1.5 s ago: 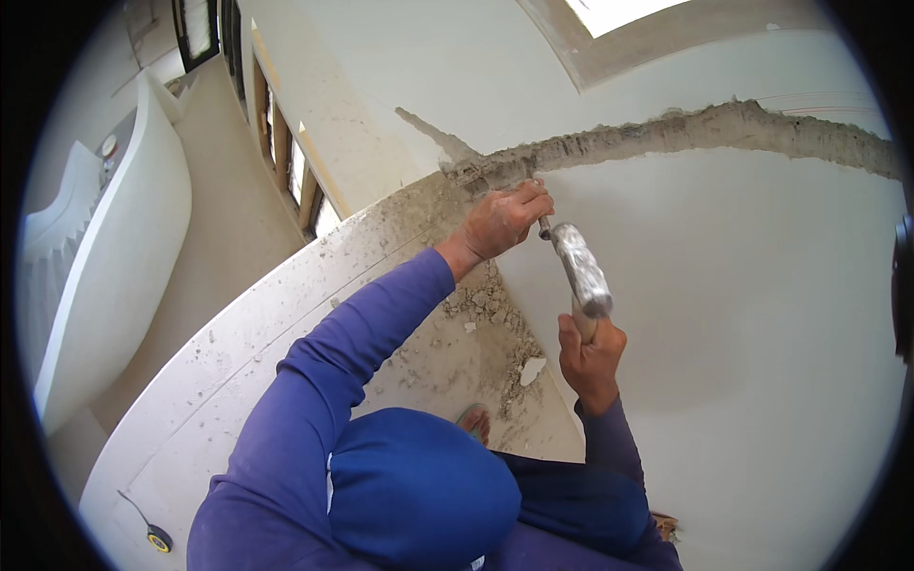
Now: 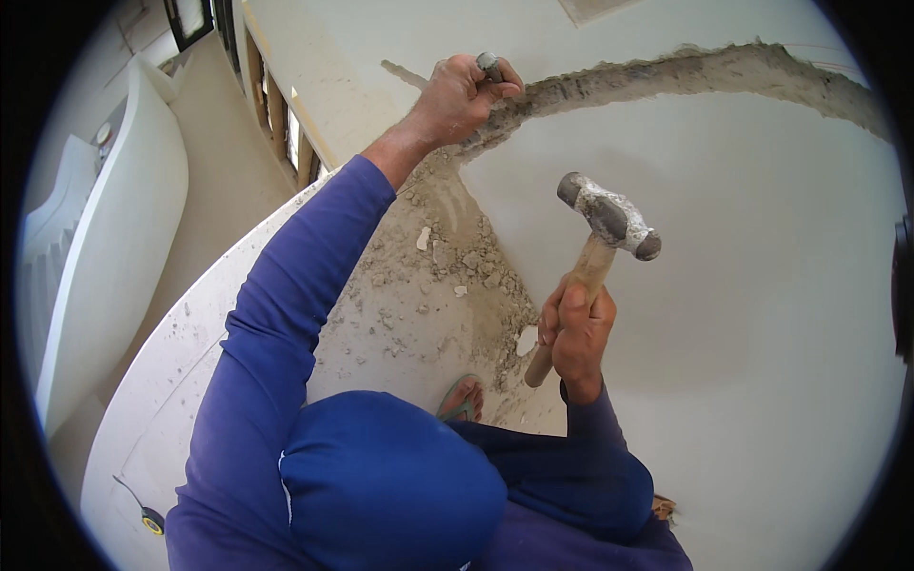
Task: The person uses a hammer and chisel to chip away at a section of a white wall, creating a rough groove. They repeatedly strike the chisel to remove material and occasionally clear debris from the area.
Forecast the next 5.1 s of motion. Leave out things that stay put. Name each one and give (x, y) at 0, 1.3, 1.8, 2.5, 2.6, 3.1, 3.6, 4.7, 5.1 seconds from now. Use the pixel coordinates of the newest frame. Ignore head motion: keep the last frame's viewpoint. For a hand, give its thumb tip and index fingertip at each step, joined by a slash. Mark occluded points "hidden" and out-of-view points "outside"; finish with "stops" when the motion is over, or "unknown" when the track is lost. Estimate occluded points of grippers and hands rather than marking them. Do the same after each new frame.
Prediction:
ball-peen hammer with wooden handle: (593, 263) (617, 118) (606, 119) (811, 141) (609, 123) (607, 100) (649, 80) (641, 217) (635, 202)
steel chisel: (493, 79) (509, 100) (539, 95) (540, 88) (542, 91) (534, 87) (531, 81) (459, 78) (462, 87)
left hand: (511, 86)/(515, 90) (529, 111)/(530, 106) (545, 101)/(539, 97) (542, 104)/(542, 102) (550, 104)/(549, 102) (539, 109)/(542, 105) (534, 102)/(536, 99) (475, 71)/(480, 80) (469, 70)/(472, 83)
right hand: (573, 285)/(558, 300) (570, 155)/(623, 171) (614, 151)/(638, 161) (671, 136)/(676, 158) (623, 148)/(646, 161) (618, 134)/(642, 161) (635, 136)/(651, 160) (628, 240)/(612, 261) (624, 219)/(613, 233)

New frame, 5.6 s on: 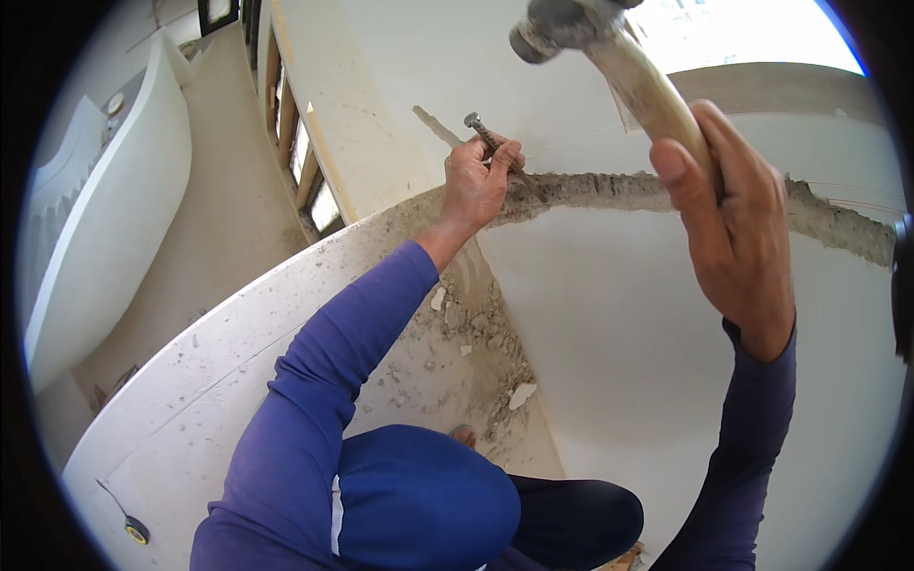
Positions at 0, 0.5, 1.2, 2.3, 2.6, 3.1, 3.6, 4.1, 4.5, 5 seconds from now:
ball-peen hammer with wooden handle: (650, 97) (485, 17) (559, 175) (569, 122) (608, 213) (693, 243) (650, 86) (708, 157) (744, 220) (712, 68)
steel chisel: (498, 150) (510, 160) (517, 185) (523, 200) (530, 196) (494, 172) (517, 151) (525, 148) (519, 151) (522, 165)
left hand: (520, 144)/(519, 156) (533, 159)/(531, 174) (549, 178)/(542, 189) (548, 198)/(550, 198) (543, 208)/(545, 205) (515, 169)/(516, 179) (537, 149)/(531, 163) (546, 146)/(538, 161) (547, 153)/(540, 167) (547, 168)/(537, 175)
right hand: (661, 150)/(672, 141) (528, 86)/(541, 39) (586, 189)/(624, 184) (568, 230)/(638, 222) (613, 247)/(648, 251) (672, 278)/(667, 282) (631, 117)/(655, 137) (593, 59)/(586, 44) (565, 45)/(618, 56) (591, 91)/(635, 114)

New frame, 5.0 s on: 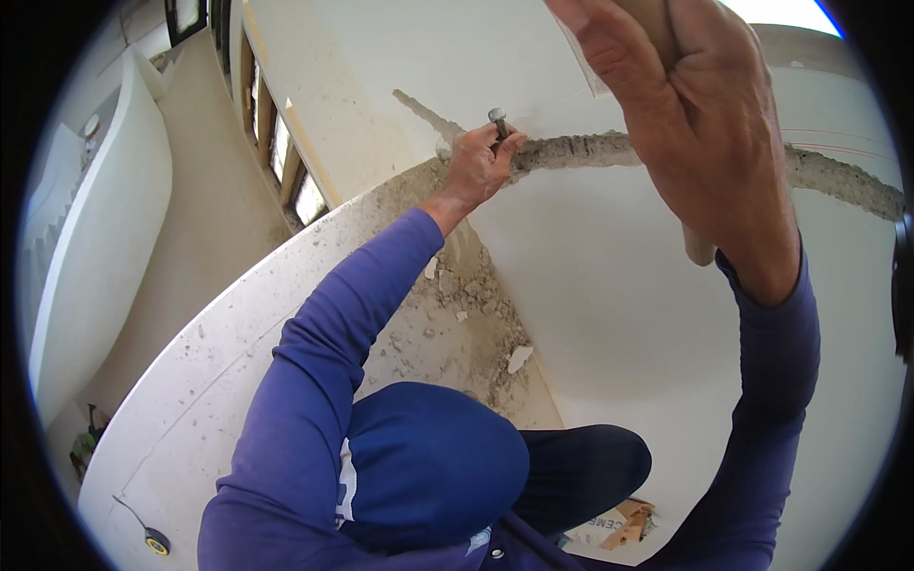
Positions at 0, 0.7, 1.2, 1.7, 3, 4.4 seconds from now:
ball-peen hammer with wooden handle: (654, 31) (578, 174) (613, 181) (544, 289) (467, 359) (478, 368)
steel chisel: (503, 136) (522, 165) (522, 161) (426, 143) (304, 400) (297, 397)
left hand: (526, 136)/(517, 144) (543, 167)/(533, 170) (540, 166)/(532, 166) (422, 116)/(429, 134) (332, 405)/(320, 409) (325, 402)/(318, 404)
right hand: (551, 59)/(593, 76) (590, 204)/(627, 207) (589, 214)/(627, 225) (518, 310)/(526, 311) (470, 382)/(477, 366) (450, 241)/(450, 212)

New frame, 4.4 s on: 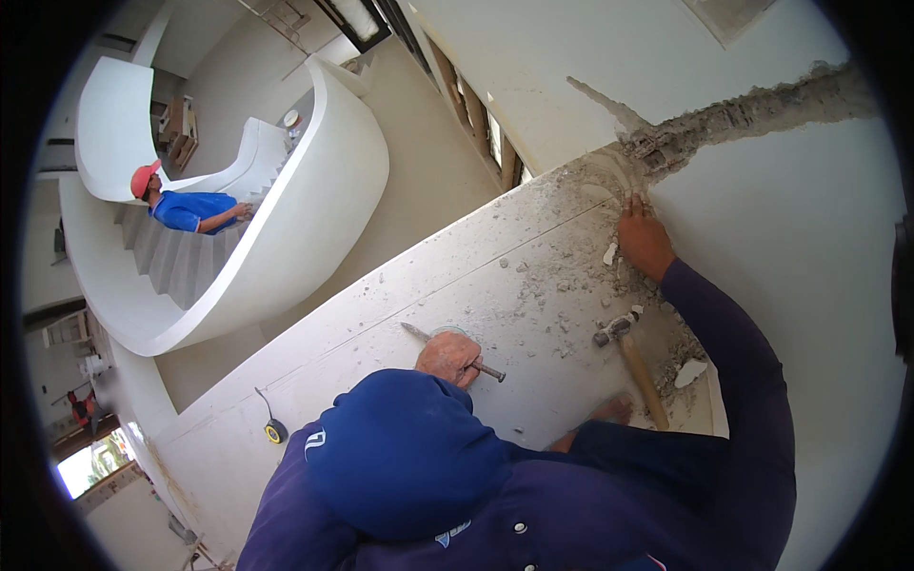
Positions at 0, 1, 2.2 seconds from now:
steel chisel: (453, 353) (456, 348) (381, 284)
left hand: (478, 364)/(470, 363) (487, 364)/(481, 360) (398, 293)/(389, 275)
right hand: (632, 229)/(631, 199) (615, 259)/(620, 251) (548, 242)/(542, 210)

